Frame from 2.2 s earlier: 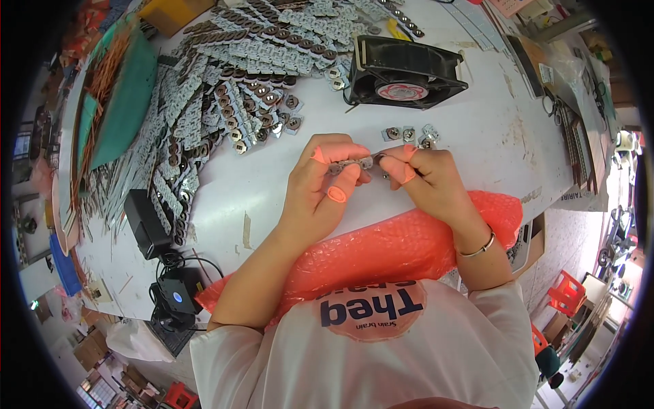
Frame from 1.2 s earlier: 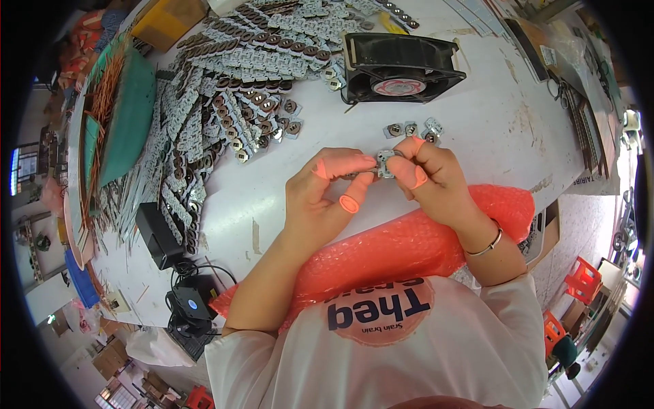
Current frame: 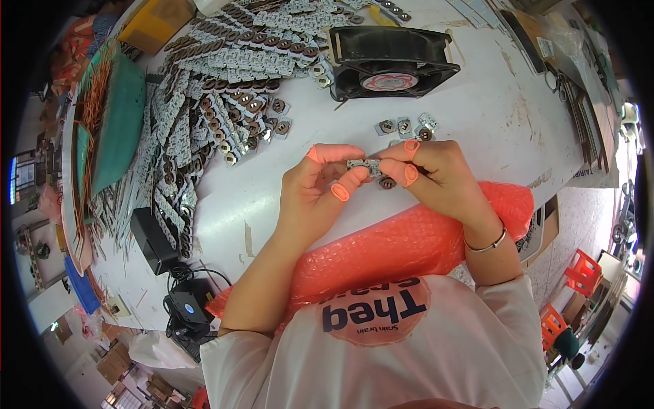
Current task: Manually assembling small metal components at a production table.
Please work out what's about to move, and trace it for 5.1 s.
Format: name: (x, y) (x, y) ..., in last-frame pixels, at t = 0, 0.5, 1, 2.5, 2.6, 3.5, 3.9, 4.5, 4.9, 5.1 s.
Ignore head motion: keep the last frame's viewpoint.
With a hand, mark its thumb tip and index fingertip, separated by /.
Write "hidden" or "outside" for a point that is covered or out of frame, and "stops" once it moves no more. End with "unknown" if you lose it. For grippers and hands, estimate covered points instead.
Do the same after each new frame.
short grey strip of metal components: (364, 167) (369, 174) (375, 168) (377, 173) (377, 175) (363, 153) hidden hidden hidden hidden
grey strip with round metal components: (219, 130) (219, 130) (219, 130) (219, 130) (219, 130) (219, 130) (221, 138) (250, 211) stops
left hand: (358, 172)/(356, 153) (365, 181)/(360, 163) (362, 181)/(359, 160) (364, 177)/(371, 160) (364, 177)/(370, 159) (359, 164)/(354, 140) (293, 163)/(267, 131) (184, 136)/(153, 139) (214, 147)/(186, 147) (219, 187)/(217, 161)
right hand: (387, 166)/(384, 162) (390, 164)/(393, 181) (392, 158)/(396, 167) (385, 158)/(384, 169) (385, 159)/(384, 170) (387, 153)/(388, 150) (388, 154)/(393, 148) (402, 145)/(408, 141) (399, 148)/(403, 145) (396, 151)/(402, 146)

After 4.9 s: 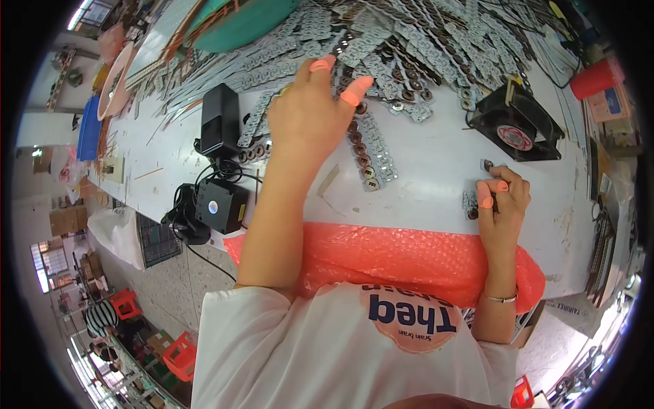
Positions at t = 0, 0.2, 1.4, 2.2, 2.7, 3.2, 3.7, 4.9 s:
grey strip with round metal components: (362, 154) (362, 154) (456, 184) (430, 159) (453, 190) (449, 196) (459, 199) (467, 187)
grey strip with round metal components: (379, 149) (379, 149) hidden (412, 122) (396, 145) stops
left hand: (362, 85)/(329, 66) (344, 118)/(362, 97) (443, 202)/(450, 158) (436, 144)/(441, 134) (450, 198)/(446, 190) (448, 205)/(445, 196) (458, 204)/(462, 194) (470, 187)/(471, 174)
right hand: (485, 187)/(488, 187) (483, 188)/(488, 187) (492, 185)/(479, 196) (490, 192)/(483, 187) (482, 195)/(479, 200) (468, 206)/(470, 207) (482, 201)/(477, 210) (488, 186)/(489, 202)

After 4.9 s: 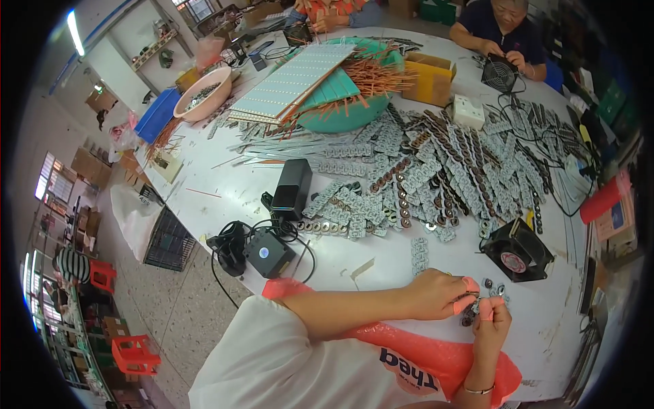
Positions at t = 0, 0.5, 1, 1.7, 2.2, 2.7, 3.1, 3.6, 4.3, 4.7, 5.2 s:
grey strip with round metal components: (466, 297) (465, 298) (453, 296) (459, 300) (464, 308) (461, 311) (461, 310) (460, 308) (465, 318) (464, 303) (464, 299)
left hand: (469, 298)/(472, 288) (470, 308)/(476, 288) (459, 310)/(470, 286) (457, 305)/(463, 296) (459, 313)/(462, 302) (457, 318)/(461, 310) (456, 318)/(460, 310) (457, 317)/(462, 308) (462, 318)/(462, 313) (462, 312)/(469, 302) (459, 301)/(469, 293)
right hand: (484, 300)/(482, 313) (472, 316)/(481, 306) (485, 301)/(476, 308) (485, 312)/(484, 316) (486, 312)/(484, 318) (479, 316)/(476, 325) (485, 314)/(481, 323) (486, 315)/(480, 324) (479, 319)/(474, 329) (485, 311)/(483, 320) (480, 306)/(477, 314)

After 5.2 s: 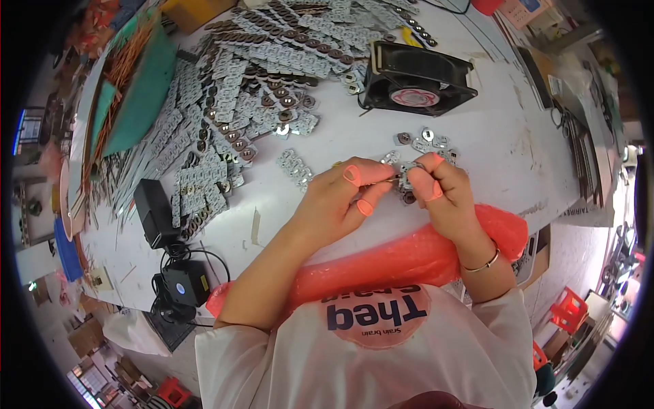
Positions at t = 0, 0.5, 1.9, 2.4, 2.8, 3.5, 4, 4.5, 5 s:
grey strip with round metal components: (386, 180) (385, 176) (368, 179) (386, 184) (378, 178) (379, 179) (386, 168) (387, 170) (392, 172)
left hand: (381, 186)/(384, 172) (384, 185)/(385, 168) (387, 194)/(386, 175) (381, 193)/(381, 179) (376, 188)/(375, 174) (390, 183)/(390, 166) (391, 176)/(393, 159) (394, 178)/(394, 163) (395, 180)/(396, 164)
right hand: (413, 175)/(417, 184) (412, 174)/(414, 186) (417, 175)/(418, 187) (409, 180)/(413, 190) (408, 176)/(409, 186) (426, 167)/(424, 171) (421, 163)/(420, 164) (419, 170)/(419, 175) (413, 176)/(417, 181)

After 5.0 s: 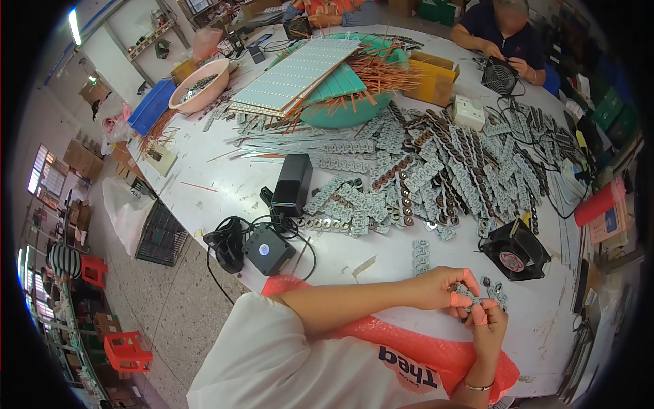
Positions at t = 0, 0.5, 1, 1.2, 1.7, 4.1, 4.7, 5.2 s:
left hand: (468, 300)/(474, 291) (465, 301)/(470, 291) (459, 298)/(467, 290) stops

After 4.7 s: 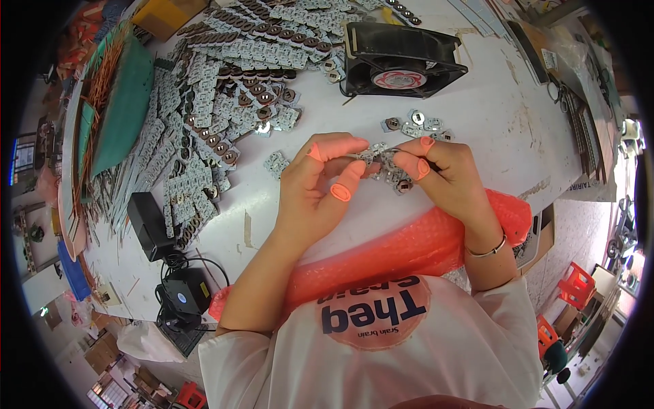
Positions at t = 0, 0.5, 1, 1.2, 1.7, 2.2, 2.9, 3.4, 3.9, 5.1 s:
grey strip with round metal components: (368, 156) (379, 162) (382, 171) (381, 174) (387, 162) hidden hidden hidden hidden hidden
grey strip with round metal components: (279, 167) (279, 167) (279, 167) (279, 167) (279, 167) (305, 205) (329, 181) (334, 159) (340, 180) (347, 207)
left hand: (361, 169)/(362, 148) (370, 171)/(373, 151) (369, 176)/(378, 155) (367, 172)/(377, 155) (384, 192)/(371, 164) (302, 174)/(314, 154) (331, 196)/(323, 168) (336, 161)/(320, 136) (347, 182)/(342, 167) (368, 206)/(370, 198)
right hand: (402, 160)/(401, 160) (406, 158)/(401, 154) (392, 162)/(391, 171) (390, 164)/(390, 172) (405, 149)/(400, 160) (372, 184)/(368, 176) (376, 163)/(375, 167) (377, 177)/(375, 169) (388, 158)/(384, 161) (392, 171)/(390, 184)

